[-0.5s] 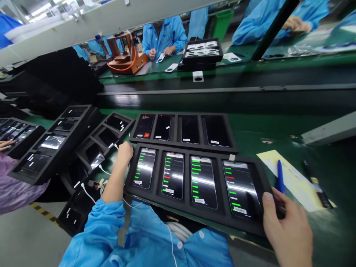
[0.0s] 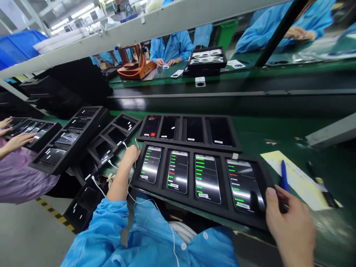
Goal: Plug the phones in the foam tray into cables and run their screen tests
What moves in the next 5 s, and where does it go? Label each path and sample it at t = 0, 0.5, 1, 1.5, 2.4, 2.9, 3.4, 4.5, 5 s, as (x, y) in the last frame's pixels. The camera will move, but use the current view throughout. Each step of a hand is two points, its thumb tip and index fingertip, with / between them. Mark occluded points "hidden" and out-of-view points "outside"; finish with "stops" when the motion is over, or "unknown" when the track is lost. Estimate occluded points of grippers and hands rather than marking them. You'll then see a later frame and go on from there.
white charging cable: (137, 145) (137, 145) (137, 145) (137, 145) (137, 145) (137, 145) (137, 149) (132, 153) (203, 232)
left hand: (142, 151)/(139, 150) (142, 160)/(146, 158) (151, 166)/(154, 157) (151, 165)/(155, 156) (147, 163)/(149, 156) (146, 161)/(148, 156) (139, 151)/(138, 146) (135, 154)/(135, 148) (216, 239)/(216, 238)
right hand: (268, 189)/(270, 187) (267, 189)/(271, 186) (254, 197)/(246, 183) (248, 185)/(243, 169) (253, 189)/(243, 182) (252, 187)/(244, 175) (250, 187)/(242, 171) (242, 182)/(238, 175) (239, 180)/(236, 174)

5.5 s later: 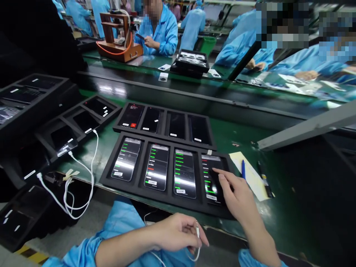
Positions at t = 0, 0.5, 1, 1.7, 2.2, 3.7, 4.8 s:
smartphone with barcode sticker: (214, 179) (217, 180) (217, 180) (210, 185) (211, 194) (213, 194) (234, 195)
white charging cable: (199, 243) (201, 239) (202, 235) (200, 222) (193, 226) (189, 219) (226, 230)
left hand: (208, 252)/(203, 243) (213, 248)/(206, 240) (213, 223)/(214, 243) (213, 221)/(214, 230) (207, 227)/(206, 242) (199, 212)/(196, 233) (232, 220)/(251, 239)
right hand: (220, 176)/(212, 171) (215, 166)/(212, 165) (216, 165)/(213, 166) (238, 165)/(215, 153) (242, 168)/(215, 158) (238, 168)/(214, 160) (238, 175)/(214, 179)

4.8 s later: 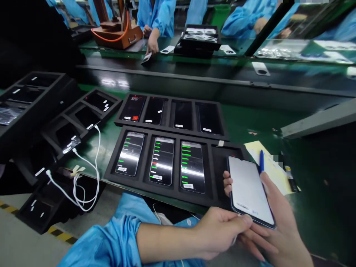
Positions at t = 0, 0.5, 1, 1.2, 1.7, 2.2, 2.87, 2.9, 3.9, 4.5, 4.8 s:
smartphone with barcode sticker: (130, 154) (130, 154) (130, 154) (130, 154) (134, 154) (134, 155) (129, 153) (129, 154) (127, 164) stops
smartphone with barcode sticker: (250, 191) (241, 186) (233, 180) stops
right hand: (255, 168)/(226, 172) (287, 196)/(259, 182) unknown

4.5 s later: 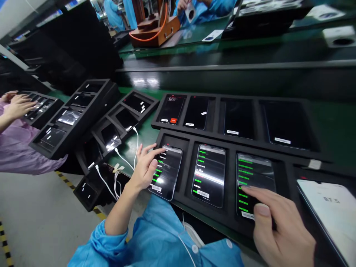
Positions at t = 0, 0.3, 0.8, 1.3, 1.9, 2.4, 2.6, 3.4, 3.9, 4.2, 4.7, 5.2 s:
left hand: (156, 159)/(166, 152) (153, 160)/(165, 160) (148, 157)/(160, 165) (147, 156)/(158, 155) (147, 156)/(157, 154) (147, 156)/(156, 154) (146, 156)/(156, 154) (147, 155)/(156, 154) (146, 154)/(156, 155) (151, 168)/(160, 165) outside outside
right hand: (256, 206)/(242, 194) (252, 204)/(240, 193) (250, 200)/(239, 191) (246, 198)/(240, 196) (235, 195)/(242, 203) (240, 196)/(245, 207) (242, 197)/(248, 209) (270, 205)/(255, 186) (268, 203)/(256, 184) (294, 223)/(284, 200) outside outside

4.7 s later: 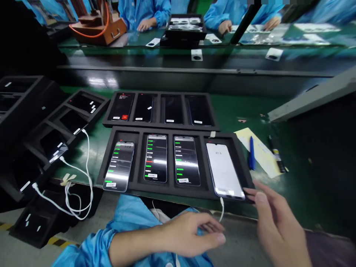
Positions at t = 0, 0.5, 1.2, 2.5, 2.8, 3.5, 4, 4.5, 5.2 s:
smartphone with barcode sticker: (187, 160) (187, 160) (187, 160) (187, 160) (187, 160) (186, 161) (185, 163) (195, 173) (188, 178)
white charging cable: (222, 210) (232, 213) (240, 216) (240, 231) (233, 243) (155, 217) (149, 215) (147, 217) (168, 222)
left hand: (226, 240)/(227, 234) (234, 227)/(224, 220) (238, 223)/(226, 212) (232, 206)/(231, 218) (234, 210)/(237, 234) (176, 205)/(190, 222) (175, 201)/(186, 223) (180, 206)/(193, 233) (189, 211)/(201, 219)
right hand: (253, 193)/(246, 181) (244, 181)/(241, 168) (231, 173)/(240, 160) (245, 184)/(245, 167) (194, 152)/(192, 144) (180, 144)/(192, 135) (180, 143)/(181, 142) (181, 159)/(190, 143) (178, 159)/(176, 148)

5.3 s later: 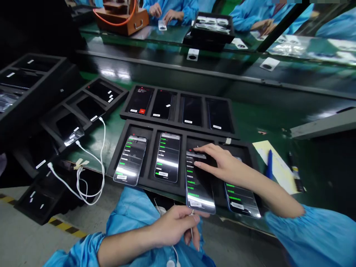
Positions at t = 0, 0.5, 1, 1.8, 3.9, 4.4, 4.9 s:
white charging cable: (192, 223) (191, 223) (193, 219) (194, 218) (178, 212) (194, 212) (194, 212)
left hand: (204, 215)/(212, 223) (203, 213)/(209, 221) (203, 205)/(199, 225) (203, 208)/(208, 225) (175, 185)/(176, 197) (182, 185)/(175, 201) (182, 186)/(174, 201)
right hand: (194, 162)/(192, 151) (195, 161)/(191, 153) (199, 157)/(195, 153) (201, 179)/(194, 151) (244, 136)/(234, 127) (244, 126)/(228, 127) (257, 121)/(237, 125)

